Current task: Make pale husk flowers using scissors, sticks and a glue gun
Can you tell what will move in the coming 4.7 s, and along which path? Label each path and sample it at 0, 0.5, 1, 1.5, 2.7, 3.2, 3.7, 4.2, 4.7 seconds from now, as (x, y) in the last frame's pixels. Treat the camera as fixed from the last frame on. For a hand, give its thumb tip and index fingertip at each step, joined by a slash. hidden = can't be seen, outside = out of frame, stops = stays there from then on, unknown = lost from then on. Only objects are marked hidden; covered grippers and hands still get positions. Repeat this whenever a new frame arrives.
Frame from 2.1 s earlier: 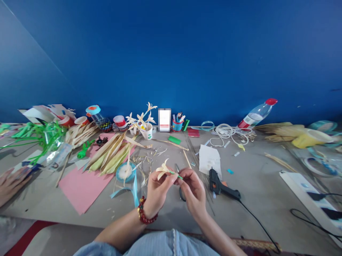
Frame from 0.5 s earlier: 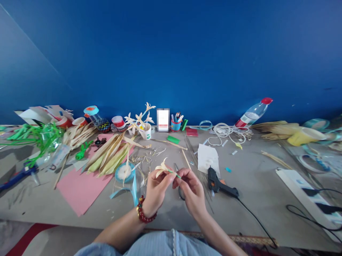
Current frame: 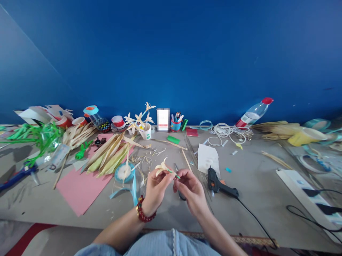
pale husk flower with green stem: (164, 168) (161, 165) (161, 161) (158, 160) (155, 159) (156, 159) (156, 160) (159, 163) (161, 165)
long wooden stick: (186, 159) (186, 159) (193, 174) (191, 173) (178, 175) (178, 177) (181, 180) (182, 177) (182, 180)
left hand: (173, 174)/(172, 177) (171, 171)/(169, 177) (170, 167)/(168, 172) (167, 165)/(165, 171) (164, 164)/(164, 168) (164, 164)/(165, 168) (165, 165)/(165, 169) (168, 169)/(167, 172) (170, 171)/(169, 174)
right hand: (176, 181)/(177, 178) (204, 166)/(201, 168) (190, 166)/(189, 167) (188, 163)/(188, 165) (184, 181)/(178, 178) (185, 184)/(178, 179) (184, 183)/(179, 180) (173, 176)/(174, 175) (173, 174)/(176, 176)

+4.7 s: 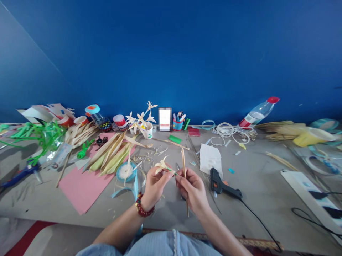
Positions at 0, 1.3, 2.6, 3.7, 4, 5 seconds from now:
pale husk flower with green stem: (163, 166) (166, 170) (165, 166) (170, 162) (172, 162) (174, 160)
long wooden stick: (185, 181) (186, 187) (193, 174) (212, 193) stops
left hand: (173, 172)/(171, 174) (175, 176)/(176, 179) (174, 173)/(172, 177) (176, 173)/(176, 176) (175, 172)/(177, 176) (177, 171)/(178, 179)
right hand: (176, 175)/(178, 177) (179, 173)/(181, 179) (186, 168)/(185, 173) (180, 180)/(177, 184) (179, 176)/(177, 180) (182, 170)/(180, 168)

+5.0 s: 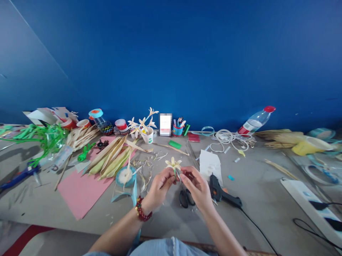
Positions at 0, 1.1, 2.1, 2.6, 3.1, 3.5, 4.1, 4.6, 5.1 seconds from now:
pale husk flower with green stem: (174, 166) (183, 168) (180, 166) (178, 166) (178, 167) (177, 159) (165, 155) (166, 158) hidden
left hand: (176, 176)/(177, 185) (176, 176)/(179, 183) (175, 175)/(178, 183) (177, 176)/(179, 181) (176, 176)/(179, 178) (157, 165)/(158, 160) (153, 164)/(155, 162) (151, 163)/(153, 161) (149, 162)/(151, 159)
right hand: (181, 175)/(180, 174) (178, 175)/(181, 179) (177, 174)/(179, 176) (176, 174)/(178, 175) (176, 174)/(178, 175) (178, 162)/(181, 166) (172, 153)/(168, 154) (168, 154)/(167, 150) unknown

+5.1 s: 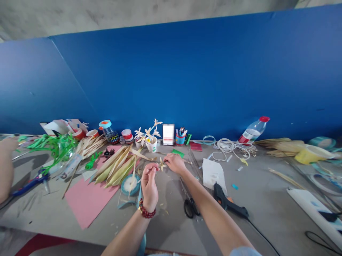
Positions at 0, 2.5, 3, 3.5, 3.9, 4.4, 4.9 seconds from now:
bunch of thin husk scraps: (148, 176) (148, 176) (148, 176) (148, 176) (148, 176) (147, 183) (148, 187)
left hand: (154, 168)/(156, 166) (166, 192)/(170, 195) (166, 192)/(169, 195) (168, 194)/(171, 197) (144, 178)/(148, 176) (146, 203)/(148, 198) (141, 200)/(144, 195)

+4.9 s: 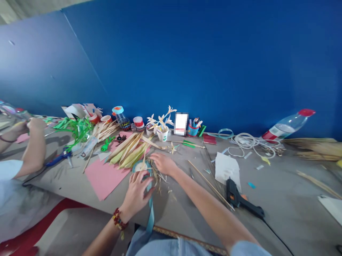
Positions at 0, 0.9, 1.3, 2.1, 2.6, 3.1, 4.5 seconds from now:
pale husk petal strip: hidden hidden hidden hidden (162, 179) (186, 174) (178, 167)
bunch of thin husk scraps: (158, 174) (164, 180) (164, 181) (161, 184) (169, 184) stops
left hand: (151, 185)/(154, 180) (150, 174)/(155, 172) (154, 191)/(153, 191) (147, 171)/(149, 172) (152, 167)/(154, 167) (175, 176)/(175, 180) (173, 173)/(174, 174)
right hand: (157, 162)/(151, 159) (174, 180)/(168, 178) (177, 184)/(169, 175) (167, 187)/(163, 184) (165, 180)/(166, 183) (184, 177)/(186, 180) (218, 189)/(216, 191)

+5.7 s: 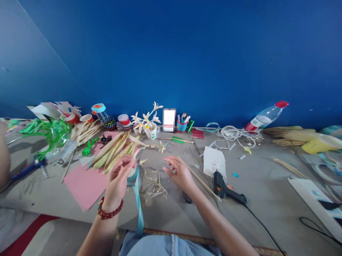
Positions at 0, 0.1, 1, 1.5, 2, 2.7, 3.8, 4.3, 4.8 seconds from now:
long wooden stick: (201, 180) (201, 180) (201, 180) (198, 178) (196, 175) (185, 185) (213, 182) (180, 188) (189, 192)
pale husk petal strip: (136, 154) (152, 158) (162, 165) (154, 155) (165, 163) (182, 175) (175, 180) (176, 177) (178, 187)
left hand: (134, 163)/(134, 163) (145, 167)/(146, 168) (156, 170)/(157, 172) (152, 162)/(152, 164) (159, 169)/(160, 169) (172, 179)/(175, 183) (168, 182)/(167, 186) (169, 184)/(172, 187) (167, 187)/(168, 189)
right hand: (165, 169)/(162, 161) (159, 173)/(155, 156) (166, 174)/(162, 174) (179, 167)/(180, 171) (194, 171)/(194, 172) (177, 181)/(177, 189) (207, 170)/(204, 184) (173, 182)/(177, 198) (185, 183)/(193, 204)

